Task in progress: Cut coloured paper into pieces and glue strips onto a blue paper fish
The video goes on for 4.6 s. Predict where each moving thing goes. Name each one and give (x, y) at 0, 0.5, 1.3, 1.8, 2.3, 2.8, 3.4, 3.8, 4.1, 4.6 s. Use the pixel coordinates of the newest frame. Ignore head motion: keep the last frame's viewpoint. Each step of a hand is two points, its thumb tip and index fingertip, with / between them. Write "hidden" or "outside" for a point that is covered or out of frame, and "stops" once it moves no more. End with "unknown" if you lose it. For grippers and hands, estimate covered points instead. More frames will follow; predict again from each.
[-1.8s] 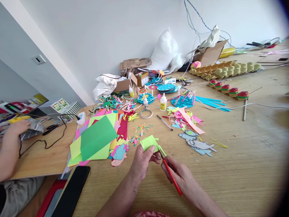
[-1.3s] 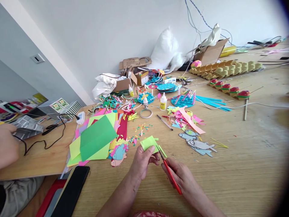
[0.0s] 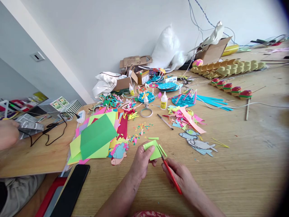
red-handled scissors: (169, 171) (169, 171) (170, 169) (169, 168) (169, 167) (173, 161) (169, 152) (168, 171) stops
small light green paper piece: (152, 150) (154, 152) (156, 154) (156, 153) (156, 154) (154, 152) (153, 146) (147, 141) (148, 142) (149, 143)
left hand: (155, 146)/(156, 148) (158, 148)/(158, 151) (159, 150)/(160, 155) (158, 149)/(159, 155) (159, 150)/(160, 155) (158, 149)/(158, 154) (157, 151)/(156, 158) (153, 145)/(155, 145) (156, 147)/(157, 149) (157, 148)/(158, 149)
right hand: (162, 163)/(166, 175) (162, 163)/(161, 172) (162, 162)/(161, 172) (162, 161)/(159, 169) (162, 161)/(158, 169) (164, 159)/(167, 166) (160, 156)/(165, 156) (160, 166)/(167, 175) (160, 163)/(167, 174) (161, 162)/(167, 174)

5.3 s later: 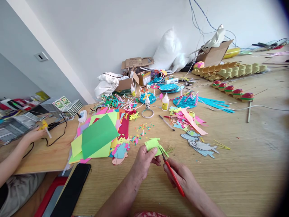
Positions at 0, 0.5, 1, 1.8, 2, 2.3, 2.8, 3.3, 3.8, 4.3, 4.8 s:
red-handled scissors: (172, 172) (171, 171) (170, 172) (172, 170) (171, 170) (172, 170) (171, 168) (173, 155) (169, 172) stops
small light green paper piece: (153, 147) (154, 149) (153, 150) (157, 152) (157, 153) (158, 155) (158, 155) (158, 152) (148, 141) (151, 144) (152, 145)
left hand: (159, 148)/(159, 151) (159, 150)/(160, 154) (157, 147)/(157, 150) (161, 149)/(161, 156) (161, 150)/(161, 156) (162, 152)/(163, 158) (162, 152)/(161, 158) (165, 155)/(164, 161) (155, 145)/(154, 150) (158, 148)/(159, 149) (159, 148)/(159, 150)
right hand: (163, 164)/(168, 175) (163, 163)/(165, 174) (163, 165)/(169, 176) (162, 162)/(159, 170) (163, 163)/(159, 170) (163, 162)/(158, 171) (165, 160)/(164, 172) (162, 158)/(167, 157) (162, 165)/(169, 176) (161, 164)/(167, 173) (163, 163)/(170, 175)

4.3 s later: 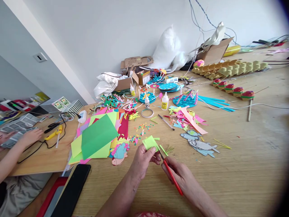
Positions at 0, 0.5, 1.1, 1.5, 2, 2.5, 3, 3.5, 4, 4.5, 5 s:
red-handled scissors: (169, 172) (170, 171) (172, 172) (171, 172) (171, 172) (171, 171) (172, 170) (174, 158) (171, 152) (170, 173) (171, 172)
small light green paper piece: (150, 144) (151, 145) (155, 149) (154, 150) (156, 153) (157, 154) (159, 155) (157, 153) (156, 149) (150, 144) (152, 144)
left hand: (158, 148)/(158, 149) (158, 148)/(159, 150) (160, 150)/(161, 152) (160, 151)/(160, 153) (158, 149)/(158, 152) (159, 150)/(159, 153) (161, 152)/(162, 156) (160, 149)/(160, 153) (161, 154)/(159, 158) (157, 147)/(158, 149) (158, 149)/(160, 150)
right hand: (161, 164)/(167, 173) (163, 163)/(170, 175) (163, 164)/(164, 173) (164, 164)/(166, 175) (162, 165)/(165, 174) (163, 163)/(162, 172) (163, 163)/(162, 173) (165, 160)/(167, 164) (162, 157)/(166, 157) (163, 167)/(170, 177) (163, 165)/(170, 176)

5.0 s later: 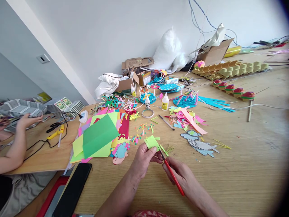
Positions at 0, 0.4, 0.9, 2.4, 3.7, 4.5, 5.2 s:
red-handled scissors: (171, 171) (171, 171) (171, 172) (172, 171) (172, 164) (171, 166) (169, 171)
small light green paper piece: (152, 143) (152, 144) (153, 145) (158, 153) (158, 153) (150, 143) (152, 144)
right hand: (163, 164)/(169, 174) (163, 163)/(168, 174) (162, 163)/(169, 176) (162, 163)/(164, 174) (166, 159)/(167, 167) (162, 161)/(168, 169) (161, 163)/(167, 173)

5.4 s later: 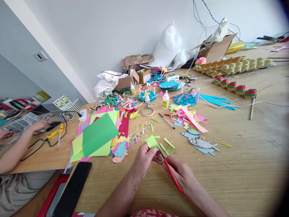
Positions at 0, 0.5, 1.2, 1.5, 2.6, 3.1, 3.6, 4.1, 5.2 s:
red-handled scissors: (169, 169) (170, 170) (171, 169) (170, 169) (172, 169) (175, 158) (173, 150) (171, 170) (170, 169)
small light green paper piece: (152, 143) (153, 144) (156, 148) (156, 149) (161, 154) (159, 151) (158, 147) (151, 140) (154, 142)
left hand: (159, 148)/(160, 148) (157, 145)/(157, 147) (160, 149)/(160, 151) (157, 146)/(158, 149) (163, 151)/(163, 155) (161, 148)/(160, 152) (162, 152)/(161, 156) (157, 145)/(157, 147) (161, 147)/(163, 149)
right hand: (162, 162)/(169, 173) (163, 163)/(170, 175) (164, 162)/(164, 171) (163, 163)/(167, 174) (165, 162)/(161, 169) (166, 159)/(169, 163) (163, 154)/(168, 153) (163, 164)/(170, 173) (165, 162)/(169, 173)

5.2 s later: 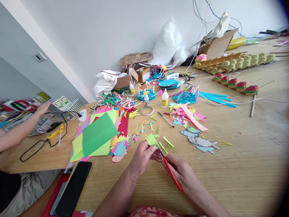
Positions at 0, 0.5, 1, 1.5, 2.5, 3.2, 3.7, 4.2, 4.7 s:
red-handled scissors: (169, 168) (169, 168) (170, 169) (169, 169) (170, 169) (170, 168) (173, 159) (171, 148) (170, 171)
small light green paper piece: (152, 142) (152, 143) (155, 146) (155, 148) (159, 152) (159, 152) (157, 150) (157, 146) (150, 140)
left hand: (159, 146)/(161, 148) (157, 144)/(157, 146) (160, 148)/(161, 150) (156, 146)/(157, 148) (159, 147)/(159, 152) (160, 148)/(159, 152) (158, 145)/(157, 150) (162, 152)/(162, 154) (155, 145)/(156, 146)
right hand: (163, 161)/(167, 172) (162, 161)/(168, 172) (163, 161)/(166, 172) (162, 162)/(165, 172) (163, 161)/(162, 169) (163, 161)/(160, 168) (164, 158)/(169, 164) (160, 152)/(165, 150) (163, 165)/(170, 174)

